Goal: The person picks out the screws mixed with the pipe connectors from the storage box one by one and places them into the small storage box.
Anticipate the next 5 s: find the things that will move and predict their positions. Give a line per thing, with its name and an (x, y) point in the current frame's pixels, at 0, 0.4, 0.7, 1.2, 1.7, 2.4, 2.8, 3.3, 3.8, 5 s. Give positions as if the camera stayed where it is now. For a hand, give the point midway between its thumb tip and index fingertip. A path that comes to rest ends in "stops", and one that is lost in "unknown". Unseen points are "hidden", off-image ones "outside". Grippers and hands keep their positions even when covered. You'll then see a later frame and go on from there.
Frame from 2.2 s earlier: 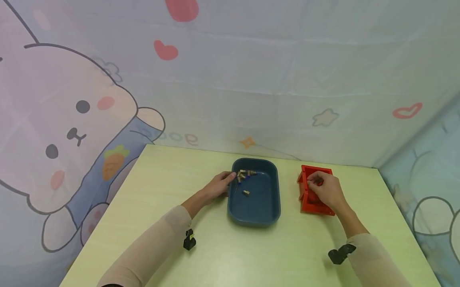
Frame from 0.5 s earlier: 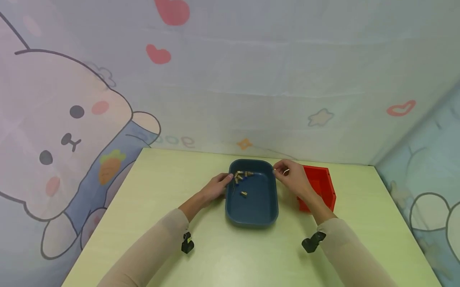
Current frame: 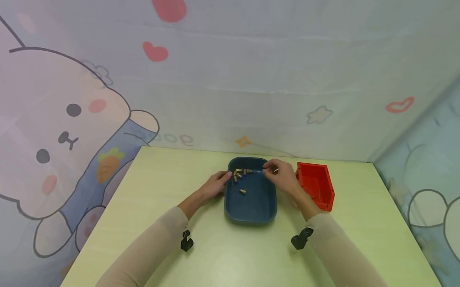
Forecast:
right hand: (260, 168) (253, 169) (248, 169) (242, 167) (239, 171) (233, 175) (233, 177) (232, 181) stops

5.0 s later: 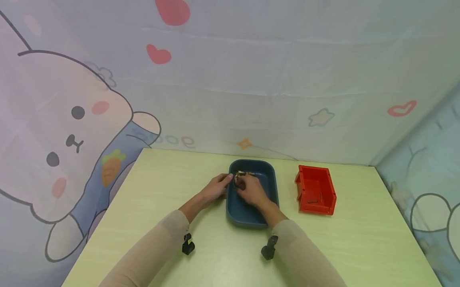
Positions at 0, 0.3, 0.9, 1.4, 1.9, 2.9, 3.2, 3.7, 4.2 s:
small dark metal screw: hidden hidden hidden hidden (238, 184) (249, 179) (254, 180) (262, 182) (266, 184)
right hand: (235, 184) (236, 184) (238, 186) (238, 183) (236, 184) (246, 179) (251, 179) (258, 181) (263, 182)

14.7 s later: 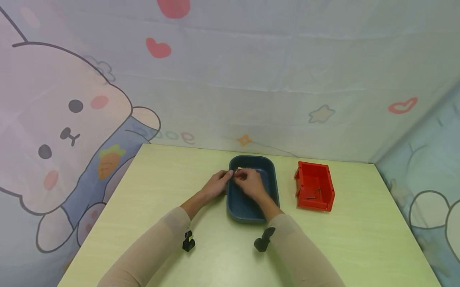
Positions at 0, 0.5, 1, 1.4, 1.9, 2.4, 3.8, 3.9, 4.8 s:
small dark metal screw: hidden hidden hidden hidden hidden (238, 180) (246, 179) (248, 179) (258, 181)
right hand: (233, 176) (232, 179) (233, 179) (234, 179) (235, 179) (235, 179) (244, 178) (245, 178) (255, 180)

